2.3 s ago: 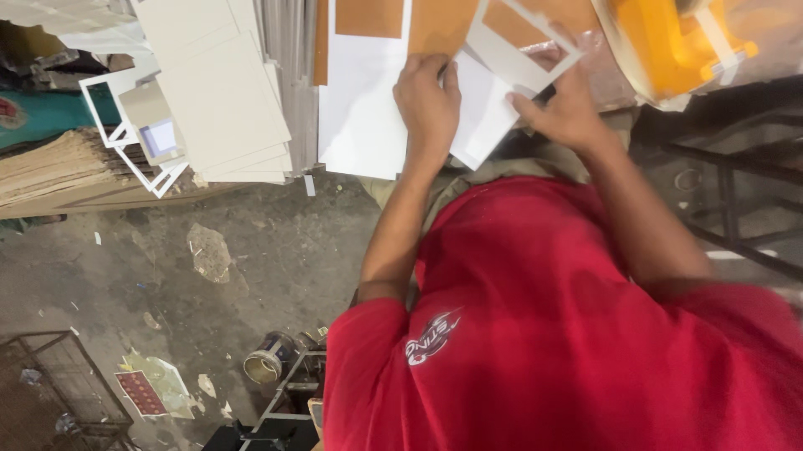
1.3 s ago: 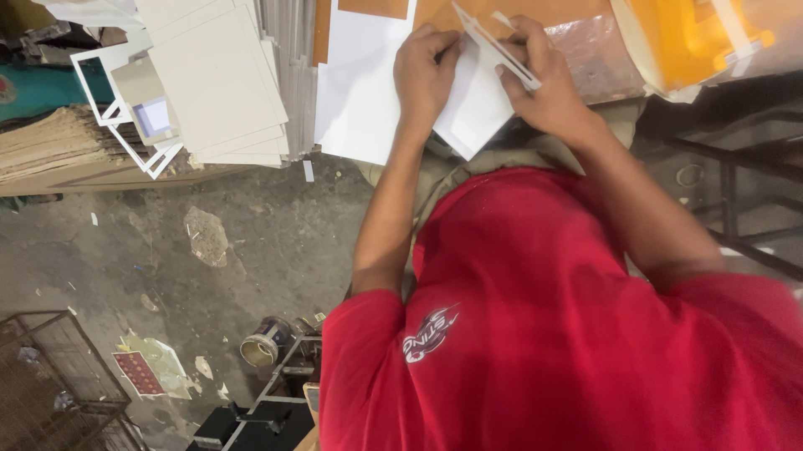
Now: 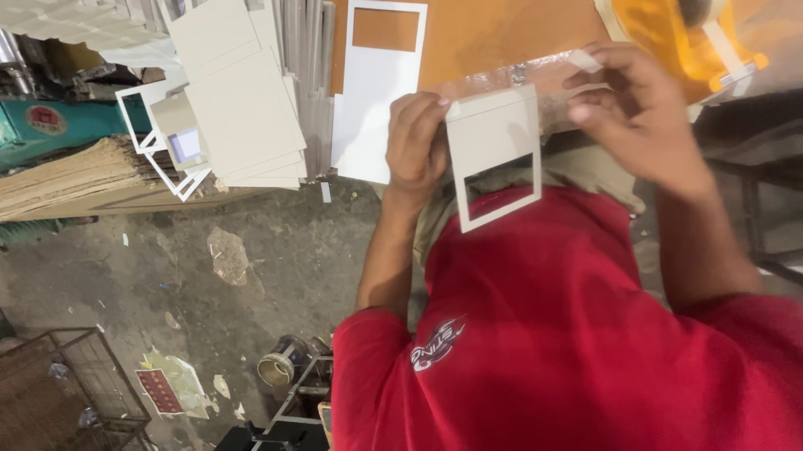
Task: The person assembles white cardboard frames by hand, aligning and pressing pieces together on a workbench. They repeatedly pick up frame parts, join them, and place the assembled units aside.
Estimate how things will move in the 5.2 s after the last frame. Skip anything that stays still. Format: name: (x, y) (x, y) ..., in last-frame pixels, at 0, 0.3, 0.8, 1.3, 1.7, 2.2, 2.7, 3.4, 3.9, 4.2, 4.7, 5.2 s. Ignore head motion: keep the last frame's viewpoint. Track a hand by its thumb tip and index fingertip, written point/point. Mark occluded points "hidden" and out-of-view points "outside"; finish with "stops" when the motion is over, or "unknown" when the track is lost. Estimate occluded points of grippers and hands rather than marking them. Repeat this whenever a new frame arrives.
white cardboard frame with window: (494, 144) (499, 140) (480, 148) (481, 151) (481, 151) (484, 159) (469, 96) (476, 100) (480, 107) (481, 105) (483, 114) (485, 93)
small strip of masking tape: (583, 60) (564, 81) (519, 101) (516, 105) (515, 106) (507, 105) hidden hidden hidden hidden hidden hidden
left hand: (440, 119)/(443, 102) (450, 144)/(457, 123) (449, 150)/(454, 137) (447, 150)/(451, 140) (451, 148)/(451, 140) (453, 157)/(450, 147) (432, 101)/(420, 98) (441, 54)/(456, 62) (465, 66)/(481, 57) (471, 66)/(486, 60) (465, 65)/(484, 52) (477, 83)/(478, 56)
right hand: (580, 110)/(588, 67) (572, 91)/(564, 84) (529, 97)/(521, 99) (522, 104)/(519, 106) (519, 107)/(517, 107) (524, 99)/(529, 104) (506, 76)/(514, 48) (508, 75)/(507, 65) (503, 76)/(504, 71) (503, 75)/(505, 71) (503, 80)/(507, 73) (512, 66)/(518, 59)

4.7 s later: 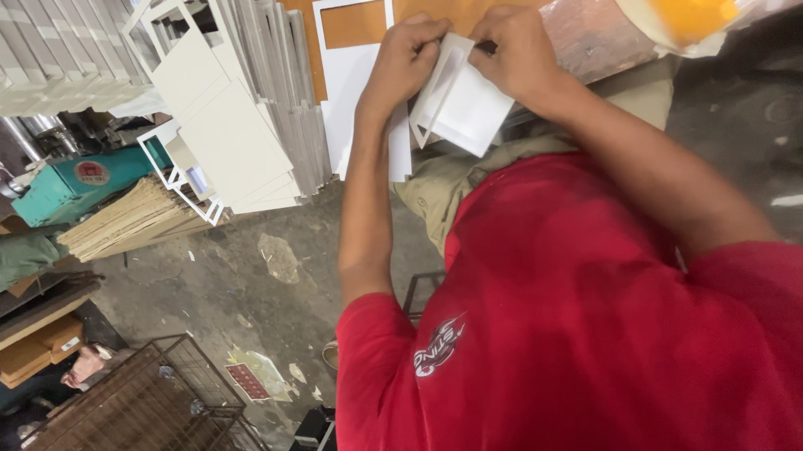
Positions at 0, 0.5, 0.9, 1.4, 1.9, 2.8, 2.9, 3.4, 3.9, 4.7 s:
white cardboard frame with window: (459, 94) (453, 75) (444, 72) (438, 77) (432, 72) (436, 72) (435, 73) (430, 63) (447, 62) (449, 62)
small strip of masking tape: hidden hidden hidden hidden hidden (752, 24) (709, 40) (548, 100) (482, 104) (484, 100)
left hand: (432, 44)/(450, 26) (438, 69)/(435, 38) (461, 105)/(451, 76) (478, 122)/(465, 109) (474, 107)/(463, 97) (476, 107)/(464, 100) (476, 107)/(463, 100) (474, 101)/(463, 80) (469, 114)/(460, 98) (476, 110)/(469, 97)
right hand: (474, 54)/(476, 45) (479, 38)/(484, 29) (501, 85)/(499, 68) (506, 84)/(500, 73) unknown

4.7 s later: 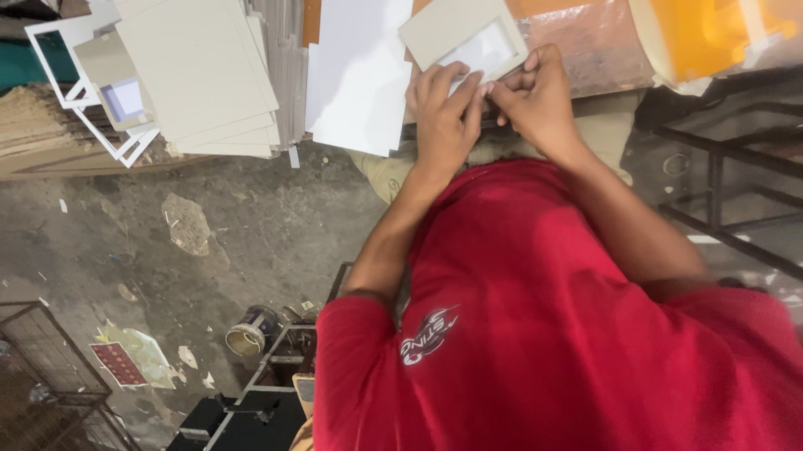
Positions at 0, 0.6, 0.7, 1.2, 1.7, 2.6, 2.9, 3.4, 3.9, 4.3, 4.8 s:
white cardboard frame with window: (462, 38) (460, 34) (461, 34) (468, 45) (462, 44) (463, 46) (463, 38) (487, 46) (512, 80) (514, 81) (505, 3)
small strip of masking tape: (484, 86) (483, 87) (484, 87) (481, 90) (480, 89) (480, 90) (481, 90) (504, 108) hidden hidden hidden
left hand: (482, 93)/(478, 77) (475, 90)/(479, 75) (475, 91)/(480, 76) (476, 104)/(460, 25) (472, 98)/(459, 11) (482, 93)/(455, 8) (481, 96)/(444, 0) (490, 126)/outside (507, 174)/(451, 55) (494, 175)/(468, 35) (411, 29)/outside
right hand: (492, 83)/(526, 68) (490, 84)/(523, 67) (491, 86)/(523, 67) (490, 87)/(520, 66) (487, 85)/(520, 68) (487, 87)/(521, 71) (487, 90)/(509, 64) (512, 108)/(528, 86) (535, 152)/(561, 125) (598, 57)/(598, 3) (537, 105)/(548, 84)

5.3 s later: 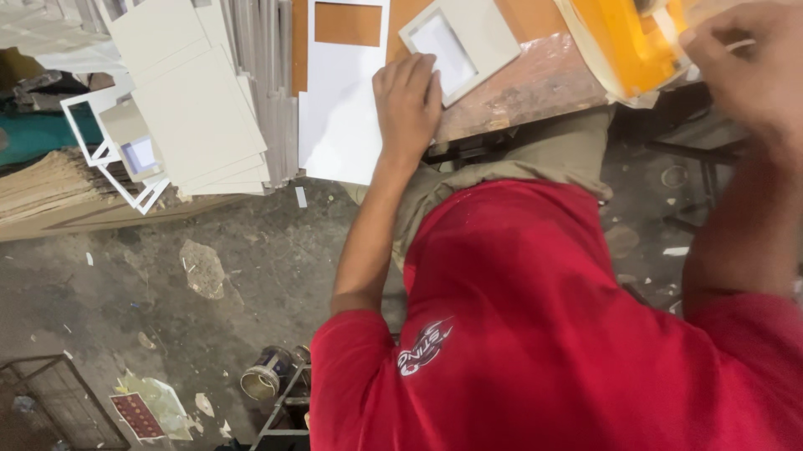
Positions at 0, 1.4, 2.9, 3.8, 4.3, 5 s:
left hand: (437, 75)/(431, 59) (431, 78)/(429, 68) (463, 92)/(459, 81) (463, 94)/(458, 83) (465, 92)/(459, 83) (466, 88)/(459, 68)
right hand: (694, 45)/(703, 41) (702, 92)/(737, 74) (483, 72)/(515, 58) (480, 72)/(514, 56) (475, 63)/(514, 53) (480, 75)/(510, 57)

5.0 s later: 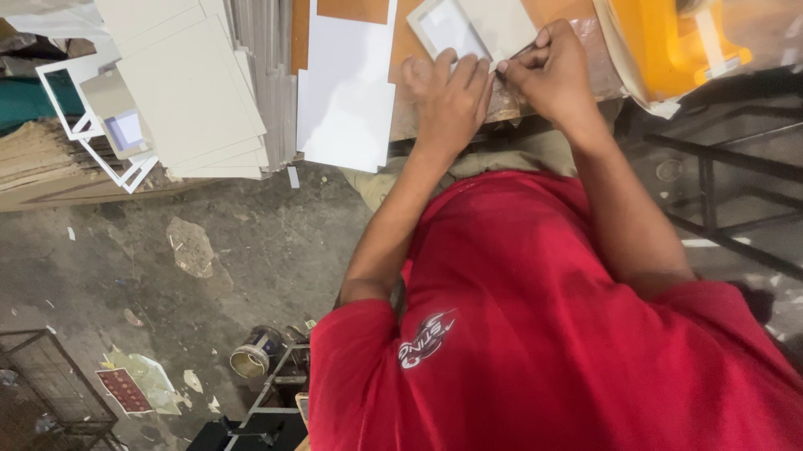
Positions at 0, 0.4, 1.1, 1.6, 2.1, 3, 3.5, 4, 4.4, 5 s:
white cardboard frame with window: (472, 25) (483, 27) (478, 36) (511, 58) (532, 91) (481, 47) (484, 43) (478, 32) stops
small strip of masking tape: (497, 65) (500, 56) (501, 68) (528, 106) (539, 142) hidden hidden (451, 70) (451, 71) hidden
small strip of masking tape: hidden hidden hidden hidden hidden hidden hidden hidden (710, 80) (540, 115)
left hand: (491, 76)/(486, 54) (484, 80)/outside (492, 95)/outside (515, 118)/(505, 76) (525, 175)/(462, 55) (425, 93)/(445, 32) (433, 38)/(431, 21) (435, 22)/(426, 6) (435, 25)/(428, 9) (479, 58)/(467, 39)
right hand: (504, 62)/(539, 44) (505, 61)/(539, 44) (511, 76)/(511, 66) (543, 106)/(546, 76) (548, 141)/(580, 113) (518, 93)/(523, 62) (738, 67)/(753, 57) (741, 68)/(766, 57) (715, 102)/(722, 94) (553, 113)/(585, 75)

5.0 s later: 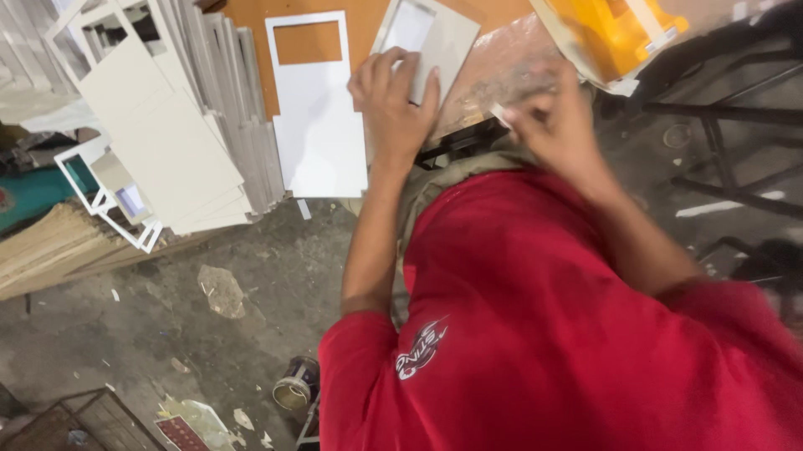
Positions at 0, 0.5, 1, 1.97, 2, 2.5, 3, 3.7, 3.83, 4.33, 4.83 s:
white cardboard frame with window: (427, 50) (424, 50) (422, 42) (482, 153) (477, 152) (449, 103) (451, 92) (447, 124) (450, 124) (447, 136) (456, 145)
small strip of masking tape: hidden hidden hidden hidden hidden hidden hidden (399, 130) (400, 129) (399, 140) (401, 161)
small strip of masking tape: (501, 115) (456, 68) (457, 65) (483, 209) (478, 209) (446, 150) (449, 134) (435, 168) (435, 170) (430, 183) (441, 193)
small strip of masking tape: hidden hidden hidden hidden hidden hidden (683, 40) (536, 141) (506, 152) (487, 163) (489, 166)
left hand: (430, 74)/(415, 58) (412, 81)/(397, 63) (381, 37)/(367, 21) (431, 130)/(437, 108) (427, 127)/(432, 106) (415, 74)/(418, 59) (415, 65)/(417, 54) (438, 81)/(440, 66) (443, 80)/(444, 63) (447, 91)/(446, 75) (445, 108)/(442, 91)
right hand: (513, 111)/(536, 70) (457, 62)/(485, 29) (460, 68)/(464, 32) (530, 81)/(546, 71) (559, 73)/(575, 60) (687, 14)/(686, 5) (694, 43)/(691, 44) (558, 135)/(617, 34) (520, 149)/(559, 43) (496, 161)/(520, 52) (497, 169)/(506, 77)

